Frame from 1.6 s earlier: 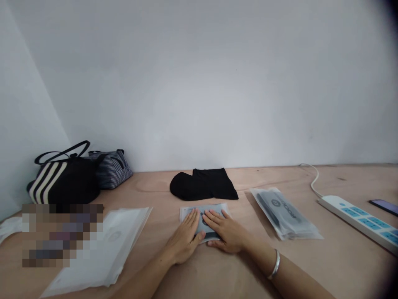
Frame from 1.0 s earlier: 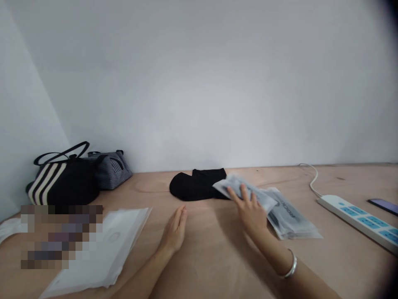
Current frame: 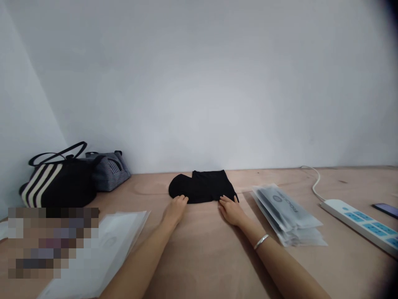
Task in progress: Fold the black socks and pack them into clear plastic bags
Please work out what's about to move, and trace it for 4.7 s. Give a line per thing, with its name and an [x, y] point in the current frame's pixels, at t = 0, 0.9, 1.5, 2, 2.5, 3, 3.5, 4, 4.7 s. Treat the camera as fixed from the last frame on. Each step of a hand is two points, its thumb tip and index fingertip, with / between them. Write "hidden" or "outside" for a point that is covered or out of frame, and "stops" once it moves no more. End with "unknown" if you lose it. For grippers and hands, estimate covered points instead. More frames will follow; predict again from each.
black sock: [203, 187] [205, 197] [205, 238] [207, 252] [207, 258] [202, 231] [204, 231] [203, 232] [218, 230]
left hand: [191, 204]/[190, 198] [179, 212]/[188, 214] [198, 245]/[200, 224] [188, 283]/[193, 256] [161, 277]/[155, 287] [173, 211]/[173, 212] [196, 236]/[194, 218] [161, 236]/[162, 226] [200, 220]/[201, 205]
right hand: [221, 206]/[218, 204] [229, 214]/[228, 213] [217, 245]/[213, 220] [229, 287]/[223, 251] [271, 294]/[253, 285] [234, 211]/[226, 206] [220, 237]/[218, 217] [188, 242]/[190, 220] [226, 219]/[226, 211]

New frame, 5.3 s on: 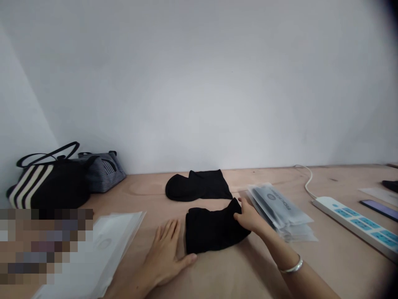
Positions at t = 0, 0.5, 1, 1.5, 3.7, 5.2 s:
black sock: [215, 228] [204, 223] [207, 231] [204, 233] [220, 221] [215, 227]
clear plastic zip bag: [98, 254] [98, 254] [98, 254] [98, 254] hidden [180, 237]
left hand: [194, 256]/[186, 220] [190, 268]/[183, 223] [206, 256]/[207, 215] [199, 263]/[204, 226] unknown
right hand: [237, 213]/[234, 199] [184, 234]/[186, 214] [211, 253]/[208, 216] [220, 248]/[205, 227] [214, 246]/[212, 216] [204, 234]/[198, 221]

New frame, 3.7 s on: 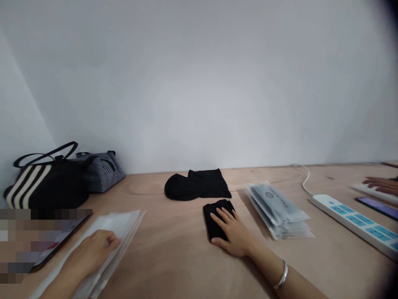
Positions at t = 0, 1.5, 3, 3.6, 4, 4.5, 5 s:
black sock: [218, 219] [214, 225] [206, 240] [204, 236] [204, 235] [203, 235] [203, 229]
clear plastic zip bag: hidden [179, 235] [192, 220] [196, 222] [197, 223] [199, 227] [201, 227]
right hand: [213, 243]/[211, 214] [203, 232]/[197, 219] [214, 254]/[205, 232] [218, 247]/[210, 229] [220, 233]/[212, 232] [220, 232]/[221, 237] [178, 259]/[178, 254]

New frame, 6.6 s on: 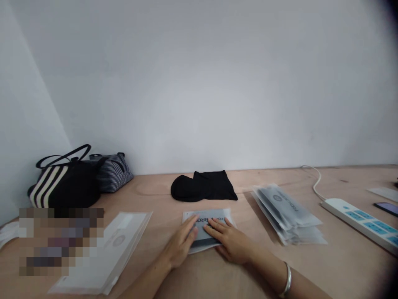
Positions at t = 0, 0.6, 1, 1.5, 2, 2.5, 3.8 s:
black sock: [205, 187] [205, 187] [205, 187] [203, 187] [202, 212] [203, 226] [208, 242]
clear plastic zip bag: [208, 229] [281, 193] [290, 205] stops
left hand: [196, 228]/[199, 216] [186, 217]/[192, 215] [198, 226]/[197, 216] [193, 208]/[188, 194] [193, 255]/[187, 228] [202, 244]/[202, 223] [195, 211]/[190, 215]
right hand: [219, 250]/[204, 226] [268, 196]/[262, 182] [237, 209]/[234, 202] [213, 208]/[218, 192] [224, 243]/[222, 220] [220, 240]/[219, 217] [233, 202]/[234, 204]

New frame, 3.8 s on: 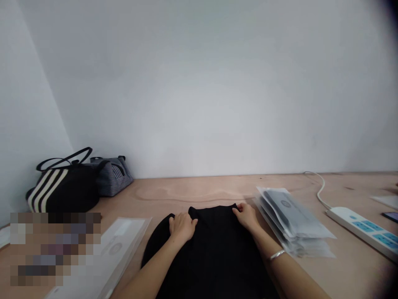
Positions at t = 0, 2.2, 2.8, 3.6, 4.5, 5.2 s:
black sock: [208, 252] [203, 267] [205, 239] [203, 238] [221, 239] [224, 238]
left hand: [195, 218]/[190, 223] [155, 288]/[160, 287] [185, 218]/[187, 216] [171, 232]/[172, 222] [185, 232]/[185, 225] [217, 263]/[214, 227]
right hand: [235, 209]/[236, 211] [280, 294]/[258, 287] [235, 221]/[228, 214] [211, 236]/[210, 221] [187, 243]/[191, 222] [244, 236]/[250, 216]

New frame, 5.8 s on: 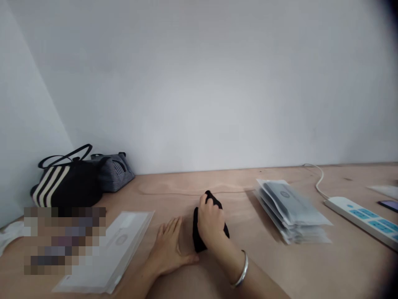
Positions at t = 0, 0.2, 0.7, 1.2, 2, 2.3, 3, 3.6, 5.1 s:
black sock: [210, 224] [209, 223] [214, 235] [209, 232] [223, 234] [226, 233] [232, 230] [231, 231] [220, 232]
clear plastic zip bag: [111, 251] [111, 251] [111, 251] [111, 251] [109, 251] [125, 247] [185, 238] [185, 238] [187, 235]
left hand: [193, 258]/[185, 219] [191, 261]/[183, 219] [212, 262]/[213, 221] [199, 249]/[206, 226] [139, 236]/[129, 236] [150, 235]/[148, 244] [202, 225]/[201, 237] [203, 227]/[202, 237] [203, 223]/[206, 234]
right hand: [206, 209]/[204, 197] [195, 227]/[193, 210] [227, 262]/[218, 227] [226, 242]/[218, 233] [215, 237]/[213, 219] [216, 236]/[215, 218] [204, 251]/[209, 253] [208, 252]/[211, 261] [207, 245]/[202, 226]

